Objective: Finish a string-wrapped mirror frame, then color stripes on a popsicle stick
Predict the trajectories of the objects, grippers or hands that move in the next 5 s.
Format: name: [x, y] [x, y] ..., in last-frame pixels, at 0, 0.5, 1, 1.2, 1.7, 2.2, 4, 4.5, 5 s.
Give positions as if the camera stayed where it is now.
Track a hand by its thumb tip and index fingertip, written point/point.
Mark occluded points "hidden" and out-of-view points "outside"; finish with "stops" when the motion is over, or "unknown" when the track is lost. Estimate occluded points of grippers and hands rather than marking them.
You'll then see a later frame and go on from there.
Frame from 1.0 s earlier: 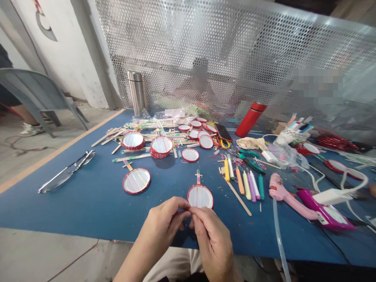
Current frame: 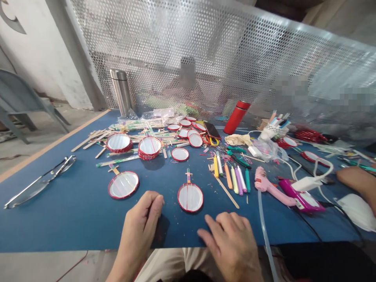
left hand: [161, 197]/[159, 211] [163, 195]/[168, 183] [176, 204]/[179, 186] [175, 202]/[183, 186] [175, 200]/[184, 185] [176, 201]/[187, 188] [178, 201]/[182, 187] stops
right hand: [202, 228]/[204, 218] [219, 200]/[215, 186] [195, 206]/[201, 186] [194, 205]/[199, 184] [193, 202]/[198, 183] [193, 201]/[197, 184] unknown

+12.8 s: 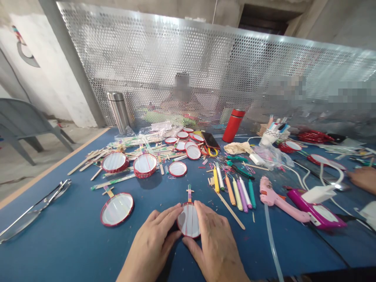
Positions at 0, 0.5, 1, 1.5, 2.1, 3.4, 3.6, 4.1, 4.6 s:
right hand: [191, 226]/[195, 202] [192, 227]/[195, 202] [192, 227]/[196, 202] [192, 229]/[200, 199] [192, 229]/[201, 199] [193, 231]/[202, 199] [194, 232]/[202, 200] [192, 230]/[198, 202] [192, 228]/[197, 202]

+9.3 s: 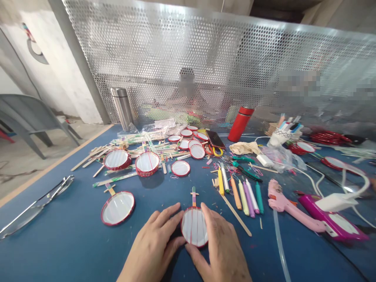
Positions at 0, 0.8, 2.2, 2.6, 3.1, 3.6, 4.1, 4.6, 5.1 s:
red-rimmed string-wrapped round mirror frame with stick handle: [195, 227] [195, 228] [198, 226] [212, 249] [212, 281] [119, 166] [108, 153] [111, 158] [106, 161]
left hand: [180, 233]/[186, 214] [180, 234]/[186, 214] [169, 220]/[174, 226] [175, 224]/[171, 248] [179, 236]/[176, 251] [178, 237]/[177, 249] [176, 239]/[177, 247] [173, 243]/[177, 245] [177, 237]/[176, 250]
right hand: [194, 236]/[202, 205] [195, 237]/[201, 206] [199, 236]/[208, 203] [211, 259]/[223, 218] outside/[215, 235] [108, 185]/[118, 136] [96, 161]/[114, 137] [101, 167]/[117, 146] [97, 172]/[105, 161]

